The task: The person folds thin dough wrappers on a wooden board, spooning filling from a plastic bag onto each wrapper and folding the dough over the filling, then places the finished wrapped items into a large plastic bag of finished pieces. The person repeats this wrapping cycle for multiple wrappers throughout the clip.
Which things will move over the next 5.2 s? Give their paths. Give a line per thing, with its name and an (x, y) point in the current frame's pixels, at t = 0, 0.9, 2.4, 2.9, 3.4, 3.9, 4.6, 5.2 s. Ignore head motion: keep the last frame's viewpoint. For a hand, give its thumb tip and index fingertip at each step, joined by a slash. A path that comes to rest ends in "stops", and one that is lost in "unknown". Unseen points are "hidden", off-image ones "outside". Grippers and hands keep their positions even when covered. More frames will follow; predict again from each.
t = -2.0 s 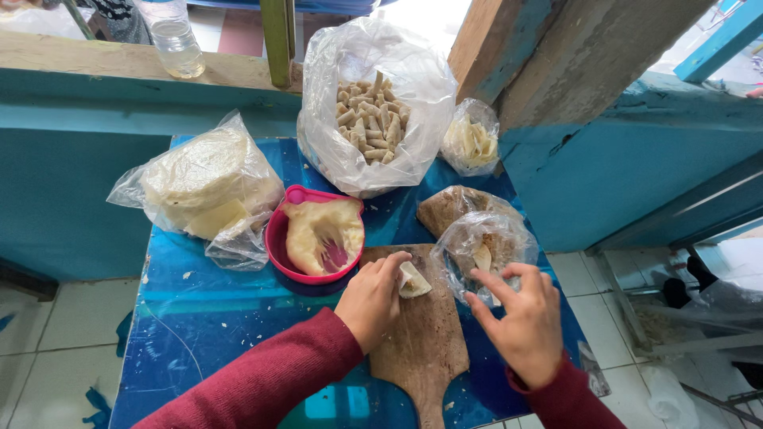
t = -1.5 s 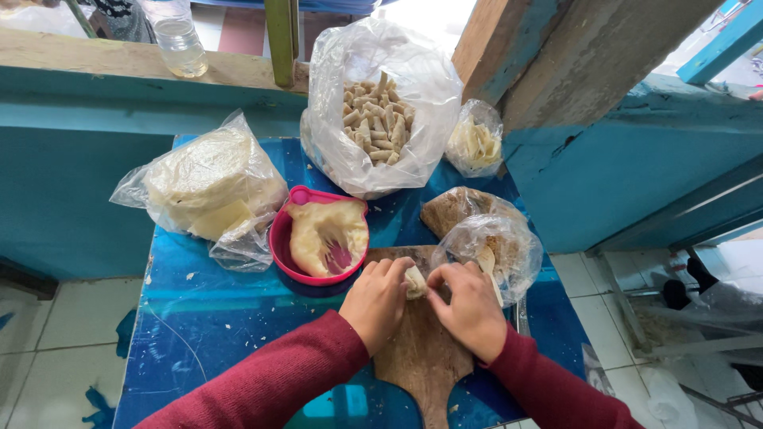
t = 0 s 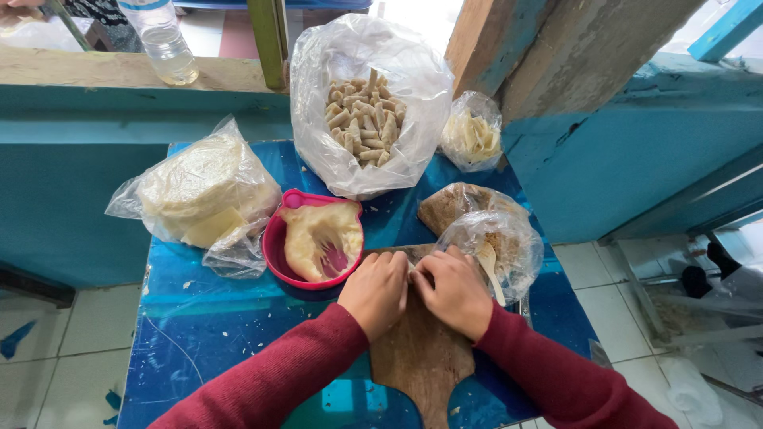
filled dough wrapper roll: (410, 271) hidden hidden hidden hidden (422, 254) hidden hidden
left hand: (404, 279)/(400, 272) (399, 278)/(405, 269) (395, 275)/(402, 262) (395, 274)/(402, 264) (396, 272)/(399, 259) (398, 273)/(411, 235) (430, 169)/(465, 126) (236, 270)/(233, 274)
right hand: (415, 275)/(420, 278) (420, 272)/(419, 273) (422, 263)/(417, 264) (419, 261)/(416, 261) (423, 261)/(413, 258) (432, 256)/(421, 234) (471, 268)/(478, 238) (454, 289)/(460, 265)

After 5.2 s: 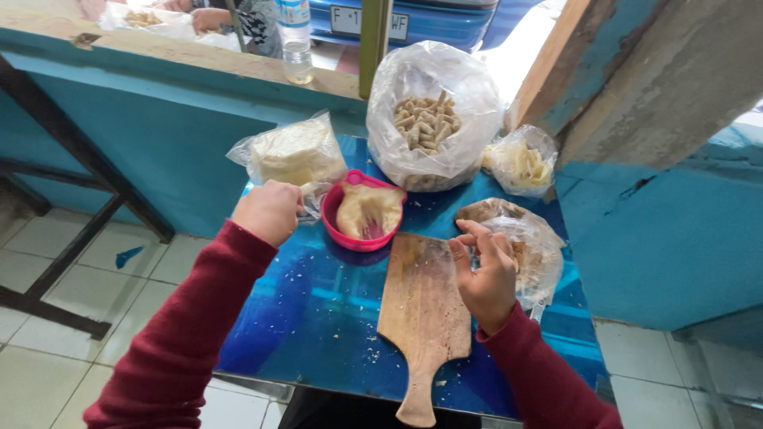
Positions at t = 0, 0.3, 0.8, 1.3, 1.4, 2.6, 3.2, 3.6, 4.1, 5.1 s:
thin dough wrapper: (295, 178) (296, 177) (294, 165) (418, 256) (419, 258) (420, 260) (419, 250) (459, 230) (412, 250) hidden
thin dough wrapper: hidden hidden hidden hidden hidden hidden hidden (405, 236) (387, 208) (410, 251)
left hand: (299, 194)/(297, 198) (294, 189)/(290, 169) (290, 162)/(285, 156) (409, 251)/(430, 243) (407, 254)/(427, 245) (401, 256)/(409, 220) (402, 256)/(404, 218) (388, 242)/(407, 213) (387, 220)/(401, 204) (402, 259)/(401, 238)
right hand: (452, 242)/(460, 223) (440, 245)/(446, 226) (433, 247)/(438, 228) (427, 248)/(430, 233) (427, 248)/(429, 238) (435, 243)/(434, 237) (415, 258)/(414, 250) (478, 219)/(473, 218) (406, 255)/(416, 236) (425, 256)/(432, 234)

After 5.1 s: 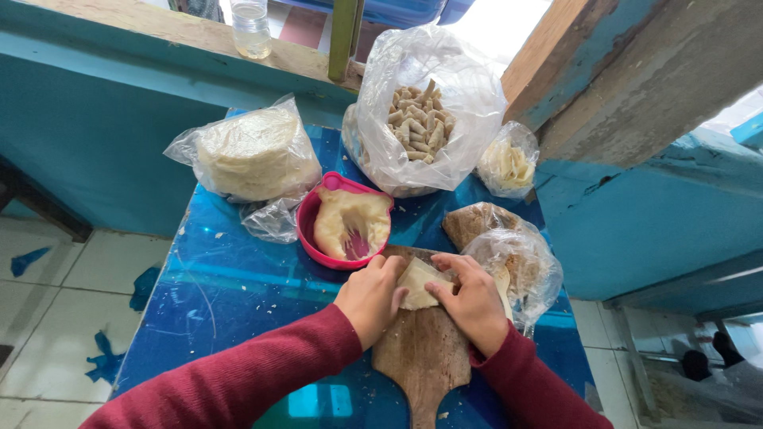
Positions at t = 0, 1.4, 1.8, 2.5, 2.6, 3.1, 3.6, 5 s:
thin dough wrapper: (418, 285) hidden (404, 306) stops
clear plastic bag of dough wrappers: (252, 160) (236, 160) (203, 170) (253, 174) (252, 172) (252, 169) stops
left hand: (406, 290)/(403, 265) (225, 117)/(226, 133) (313, 189)/(291, 185) (205, 172)/(213, 178) (209, 164)/(223, 169) (212, 168)/(193, 164) (201, 162)/(191, 146) (205, 170)/(192, 153)
right hand: (431, 285)/(437, 258) (362, 270)/(379, 255) (270, 232)/(255, 223) (267, 241)/(268, 229) (253, 233)/(250, 222) (234, 220)/(225, 201) (260, 203)/(275, 200) (236, 229)/(267, 221)

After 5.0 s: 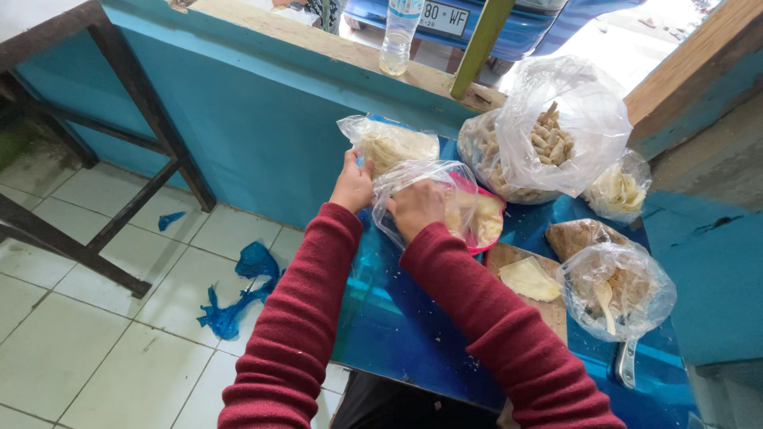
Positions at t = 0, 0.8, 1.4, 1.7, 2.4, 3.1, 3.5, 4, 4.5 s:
bunch of cut dough wrappers: hidden hidden (417, 232) (500, 177) (390, 196) (385, 204) stops
small stack of dough wrappers: hidden hidden hidden hidden hidden (465, 217) (553, 267) (544, 266) (529, 275)
left hand: (373, 154)/(362, 141) (373, 160)/(362, 148) (375, 146)/(354, 149) (383, 199)/(349, 146) (380, 201)/(384, 167) (464, 204)/(467, 193) (544, 253)/(552, 248) (528, 262)/(545, 253) (518, 277)/(529, 262)
right hand: (383, 204)/(406, 202) (402, 192)/(400, 187) (420, 246)/(414, 211) (495, 195)/(518, 156) (395, 201)/(403, 182) (507, 252)/(501, 233) (570, 263)/(572, 255) (557, 272)/(554, 268) (603, 249)/(585, 245)

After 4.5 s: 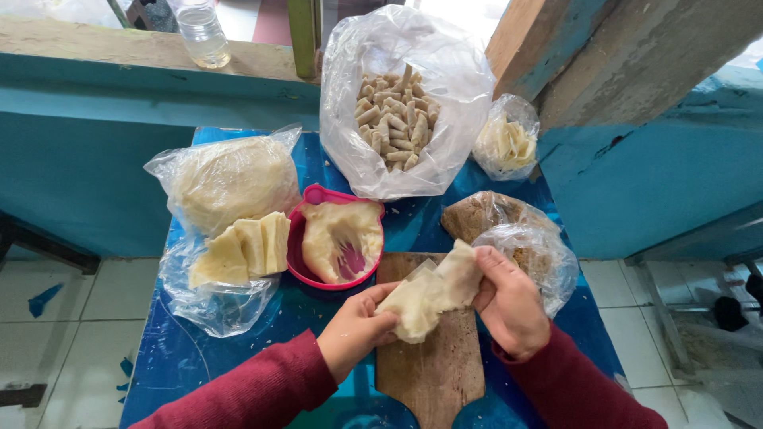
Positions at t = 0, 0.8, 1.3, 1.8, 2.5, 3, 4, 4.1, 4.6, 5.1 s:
small stack of dough wrappers: (411, 310) (390, 338) (398, 364) (407, 340) (390, 315) (373, 293) (409, 307) (406, 310) (375, 302) (378, 307)
thin dough wrapper: (457, 274) (442, 297) (432, 313) (432, 313) hidden hidden hidden hidden hidden hidden
thin dough wrapper: hidden hidden hidden hidden (431, 316) (415, 337) (415, 339) (415, 339) (415, 339) hidden
thin dough wrapper: hidden hidden hidden hidden hidden hidden hidden hidden (466, 279) (419, 334)
left hand: (398, 319)/(413, 287) (387, 303)/(397, 321) (413, 330)/(399, 349) (398, 307)/(402, 330) (370, 298)/(381, 297) (351, 282)/(362, 278) (404, 347)/(400, 271) (413, 352)/(400, 274) (370, 315)/(362, 265) (368, 306)/(356, 258)
right hand: (485, 254)/(465, 254) (421, 319)/(419, 307) (445, 308)/(455, 302) (447, 301)/(453, 293) (445, 326)/(457, 321) (426, 322)/(428, 315) (420, 333)/(421, 324) (423, 333)/(424, 327) (478, 292)/(474, 288) (423, 362)/(423, 345)

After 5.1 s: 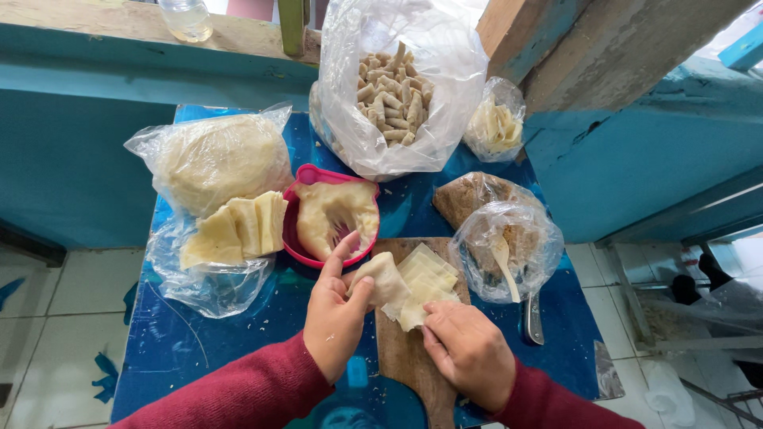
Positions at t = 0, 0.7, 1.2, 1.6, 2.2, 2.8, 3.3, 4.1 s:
small stack of dough wrappers: (381, 280) (433, 316) (430, 324) (435, 348) stops
small stack of dough wrappers: hidden hidden hidden hidden (288, 254) (443, 311) (442, 304) (410, 309)
left hand: (371, 280)/(357, 234) (414, 337)/(414, 266) (418, 334)/(418, 275) (219, 240)/(220, 218) (275, 254)/(277, 236) (432, 320)/(444, 316) (431, 327)/(431, 312) (382, 311)/(391, 304)
right hand: (426, 332)/(426, 315) (445, 321)/(447, 286) (436, 327)/(443, 289) (452, 332)/(460, 291) (455, 338)/(459, 309) (451, 326)/(461, 315) (436, 336)/(448, 314) (491, 315)/(478, 298)

